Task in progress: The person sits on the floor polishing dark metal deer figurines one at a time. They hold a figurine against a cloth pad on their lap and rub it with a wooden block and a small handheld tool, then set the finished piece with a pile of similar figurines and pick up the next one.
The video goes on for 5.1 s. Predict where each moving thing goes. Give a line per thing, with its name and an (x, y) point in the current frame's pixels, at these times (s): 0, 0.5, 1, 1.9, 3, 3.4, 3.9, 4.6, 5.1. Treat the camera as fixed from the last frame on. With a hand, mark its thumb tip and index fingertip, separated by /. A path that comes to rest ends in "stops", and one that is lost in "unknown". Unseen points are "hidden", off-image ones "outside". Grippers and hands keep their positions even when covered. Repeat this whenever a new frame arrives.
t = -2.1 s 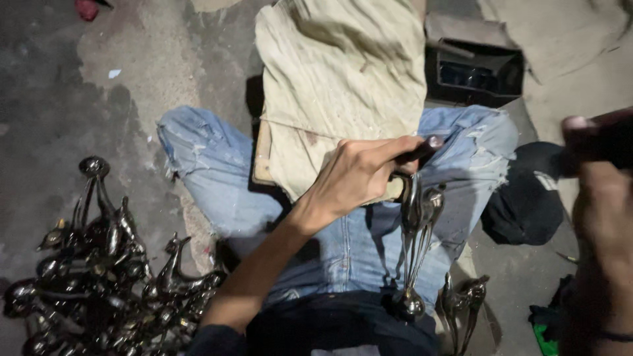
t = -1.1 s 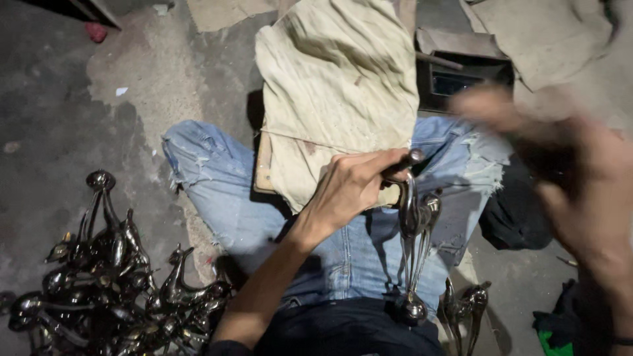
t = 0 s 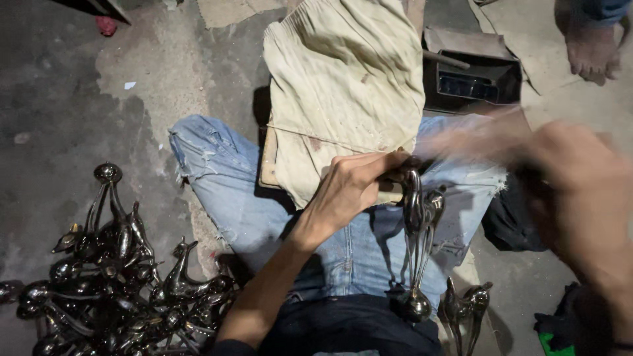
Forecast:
wooden block mallet: (485, 146) (485, 145) (471, 154) (521, 146) (542, 131) (519, 137) (504, 149) (507, 104) (473, 101)
small metal chisel: (404, 168) (402, 168) (399, 165) (410, 151) (405, 153) (402, 147) (360, 113) (409, 120) (416, 121)
dark metal deer figurine: (417, 225) (417, 225) (419, 223) (418, 203) (418, 201) (418, 197) (418, 192) stops
left hand: (380, 177)/(406, 151) (376, 178)/(401, 153) (376, 178)/(401, 153) (388, 162)/(410, 138) (382, 162)/(408, 142) (382, 157)/(401, 140) (369, 129)/(376, 115) (398, 133)/(408, 113) (399, 137)/(415, 115)
right hand: (539, 184)/(519, 136) (528, 166)/(522, 136) (522, 172)/(515, 128) (527, 172)/(541, 114) (523, 160)/(534, 115) (510, 161)/(513, 105) (488, 182)/(510, 134) (504, 131)/(522, 93) (505, 128)/(503, 69)

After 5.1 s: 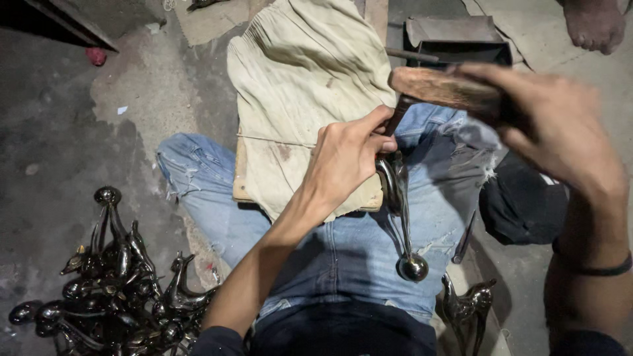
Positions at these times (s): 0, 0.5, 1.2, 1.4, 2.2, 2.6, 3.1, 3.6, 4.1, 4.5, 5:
wooden block mallet: (455, 93) (462, 107) (449, 53) (421, 97) (437, 90) (464, 52) (569, 119) (538, 167) (560, 145) (526, 143) (524, 154)
small metal chisel: (395, 121) (386, 124) (373, 130) (381, 133) (390, 125) (393, 126) (346, 106) (432, 126) (441, 136) (442, 146) (444, 145)
left hand: (380, 138)/(393, 114) (376, 138)/(389, 118) (368, 141)/(373, 131) (370, 146)/(377, 131) (372, 142)/(386, 117) (378, 144)/(389, 122) (369, 128)/(368, 111) (407, 147)/(427, 112) (409, 151)/(439, 129) (412, 150)/(447, 134) (416, 145)/(452, 130)
right hand: (493, 118)/(482, 57) (495, 140)/(476, 76) (496, 79)/(474, 8) (483, 103)/(439, 49) (494, 109)/(471, 50) (474, 98)/(468, 47) (513, 151)/(557, 112) (493, 175)/(519, 159) (504, 156)/(560, 112) (505, 172)/(541, 129) (519, 181)/(570, 140)

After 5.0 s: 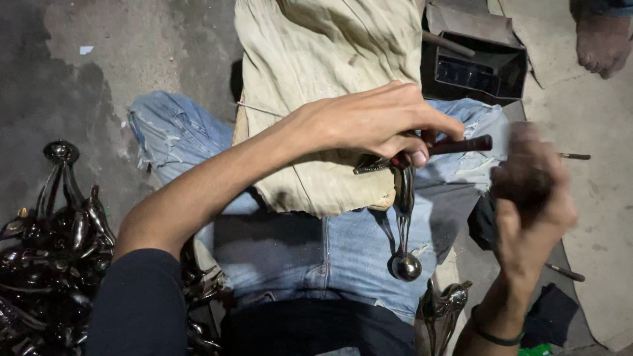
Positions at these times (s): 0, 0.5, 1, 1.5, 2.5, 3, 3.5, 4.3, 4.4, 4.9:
wooden block mallet: (522, 166) (518, 162) (526, 179) (535, 191) (563, 213) (564, 218) (574, 220) (581, 217) (541, 192) (604, 198)
small metal chisel: (454, 146) (458, 151) (463, 165) (466, 168) (461, 175) (462, 176) (460, 178) (454, 175) (453, 175) (447, 168)
left hand: (424, 142)/(465, 133) (424, 146)/(468, 136) (430, 162)/(474, 149) (430, 167)/(479, 154) (419, 163)/(472, 161) (424, 162)/(473, 161) (425, 163)/(464, 168) (414, 160)/(462, 162) (413, 162)/(460, 163) (416, 171)/(450, 163)
right hand: (510, 191)/(571, 158) (507, 181)/(551, 154) (515, 194)/(553, 163) (522, 212)/(557, 186) (523, 198)/(543, 196) (532, 206)/(578, 188) (548, 201)/(601, 199) (568, 212)/(587, 199) (566, 212)/(588, 194) (563, 197)/(577, 186)

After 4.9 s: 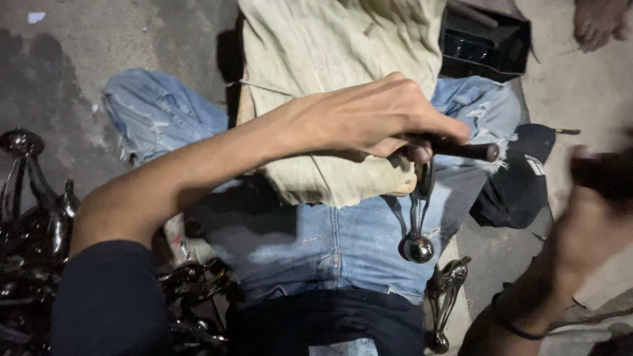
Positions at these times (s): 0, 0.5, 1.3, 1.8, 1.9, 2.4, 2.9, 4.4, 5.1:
wooden block mallet: (605, 173) (574, 181) (523, 124) (565, 153) (553, 140) (555, 91) (551, 38) (469, 89) (546, 42)
small metal chisel: (460, 149) (454, 145) (438, 139) (430, 17) (439, 45) (402, 96) (412, 120) (409, 129) (409, 123)
left hand: (426, 153)/(465, 144) (419, 151)/(458, 138) (410, 146)/(447, 127) (436, 61)/(443, 27) (442, 80)/(443, 51) (403, 113)/(406, 95) (408, 126)/(408, 113) (394, 142)/(419, 101) (394, 132)/(411, 98)
right hand: (566, 173)/(579, 163) (578, 177)/(577, 164) (514, 143)/(547, 100) (576, 134)/(571, 138) (567, 118)/(567, 128) (540, 90)/(567, 63) (508, 75)/(480, 29) (520, 94)/(471, 37) (519, 92)/(471, 40)

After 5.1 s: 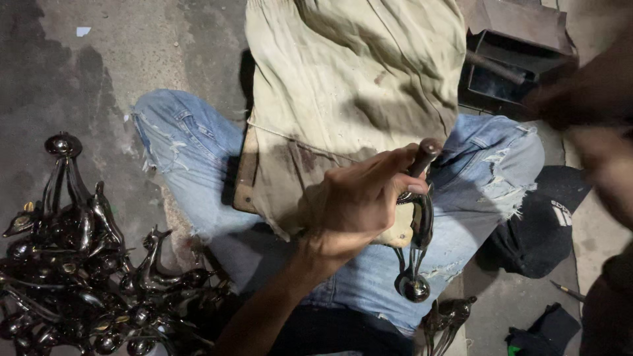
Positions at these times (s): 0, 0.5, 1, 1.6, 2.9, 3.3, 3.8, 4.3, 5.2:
wooden block mallet: (584, 94) (501, 137) (544, 102) (553, 123) (578, 134) (537, 154) (586, 187) (582, 148) (465, 110)
small metal chisel: (419, 164) (419, 170) (424, 169) (426, 169) (427, 176) (429, 177) (394, 170) (396, 154) (396, 158)
left hand: (404, 169)/(424, 140) (406, 172)/(420, 161) (411, 173)/(433, 149) (410, 174)/(427, 159) (423, 189)/(430, 164) (418, 189)/(429, 167) (411, 190)/(414, 168) (407, 165)/(401, 152) (391, 164)/(401, 164)
right hand: (547, 142)/(500, 80) (546, 149)/(506, 89) (557, 154)/(518, 98) (547, 168)/(545, 96) (531, 178)/(540, 102) (548, 193)/(553, 113) (537, 204)/(577, 136) (533, 149)/(558, 134) (504, 103)/(464, 40)

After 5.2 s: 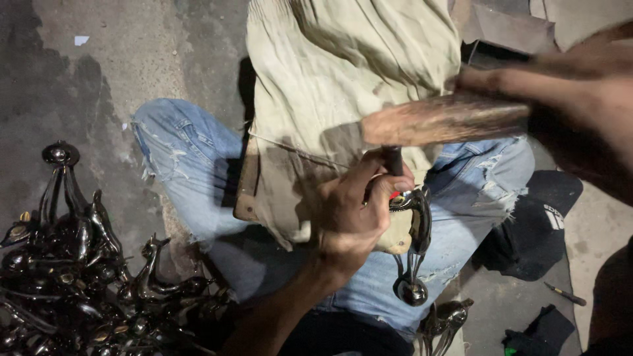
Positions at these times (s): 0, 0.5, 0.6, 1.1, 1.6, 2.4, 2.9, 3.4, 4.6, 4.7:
wooden block mallet: (460, 119) (467, 94) (464, 102) (453, 82) (440, 102) (443, 102) (465, 74) (448, 115) (449, 117) (485, 56)
small metal chisel: (394, 165) (391, 159) (392, 156) (388, 152) (386, 152) (387, 152) (387, 153) stops
left hand: (389, 171)/(399, 171) (392, 166)/(394, 164) (392, 165)/(393, 165) (390, 162)/(390, 162) (387, 163)/(387, 161) (385, 161)/(387, 161) (388, 161)/(390, 159) (386, 168)/(390, 163) stops
right hand: (498, 112)/(459, 52) (513, 115)/(468, 63) (514, 117)/(472, 68) (488, 121)/(452, 53) (472, 122)/(431, 54) (468, 120)/(431, 48) (499, 114)/(452, 43) (501, 122)/(458, 56) (515, 124)/(465, 69) (514, 121)/(483, 43)

